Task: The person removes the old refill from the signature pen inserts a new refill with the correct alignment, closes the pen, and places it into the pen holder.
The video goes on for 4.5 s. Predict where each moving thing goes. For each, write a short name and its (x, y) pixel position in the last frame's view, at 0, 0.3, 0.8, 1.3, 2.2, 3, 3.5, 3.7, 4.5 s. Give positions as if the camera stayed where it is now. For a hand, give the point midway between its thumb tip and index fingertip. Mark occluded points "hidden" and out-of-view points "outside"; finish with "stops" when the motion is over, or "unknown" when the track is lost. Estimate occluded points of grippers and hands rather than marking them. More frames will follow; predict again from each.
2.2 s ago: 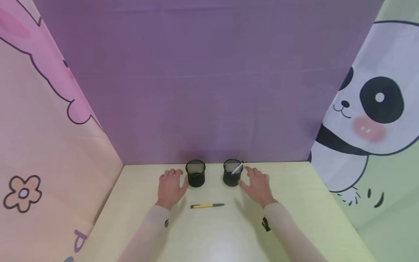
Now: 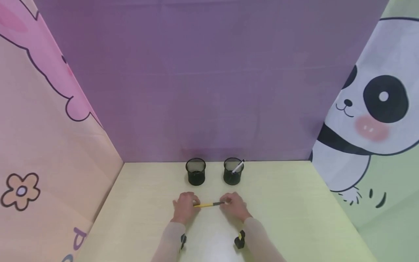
yellow pen barrel: (203, 205) (203, 206) (203, 206) (204, 206) (205, 202) (207, 197) (210, 192) stops
dark grey pen grip section: (219, 203) (219, 204) (218, 205) (219, 204) (221, 201) (223, 196) (227, 190) stops
left hand: (201, 206) (201, 206) (200, 205) (201, 205) (202, 201) (203, 196) (207, 192) stops
right hand: (221, 203) (221, 205) (221, 204) (221, 204) (224, 200) (228, 195) (232, 190) stops

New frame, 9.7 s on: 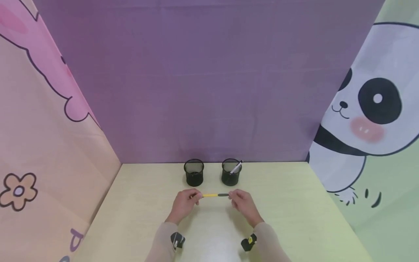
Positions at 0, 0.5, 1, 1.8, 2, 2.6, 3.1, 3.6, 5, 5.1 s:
dark grey pen grip section: (224, 195) (224, 195) (224, 196) (224, 195) (225, 196) (227, 194) (230, 194) (232, 194) stops
right hand: (230, 194) (229, 195) (230, 195) (231, 195) (230, 196) (233, 194) (236, 195) (238, 195) stops

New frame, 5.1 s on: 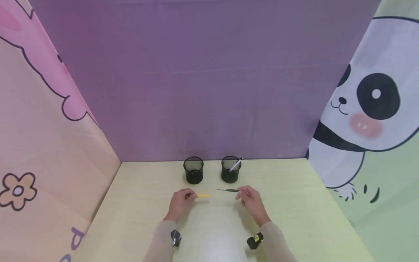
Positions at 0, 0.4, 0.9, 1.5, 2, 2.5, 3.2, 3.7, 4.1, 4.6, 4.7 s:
thin pen refill: (225, 190) (223, 191) (222, 192) (222, 192) (223, 191) (222, 192) (221, 192) (219, 192) (216, 191) stops
left hand: (197, 195) (199, 197) (198, 200) (198, 199) (198, 199) (205, 194) (210, 192) (207, 191) (204, 191) (201, 191) (200, 191)

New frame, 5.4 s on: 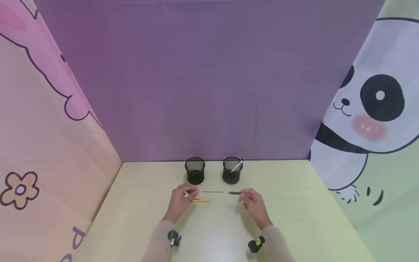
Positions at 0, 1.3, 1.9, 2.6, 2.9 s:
left hand: (199, 190) (197, 195) (195, 185) (198, 169) (198, 172)

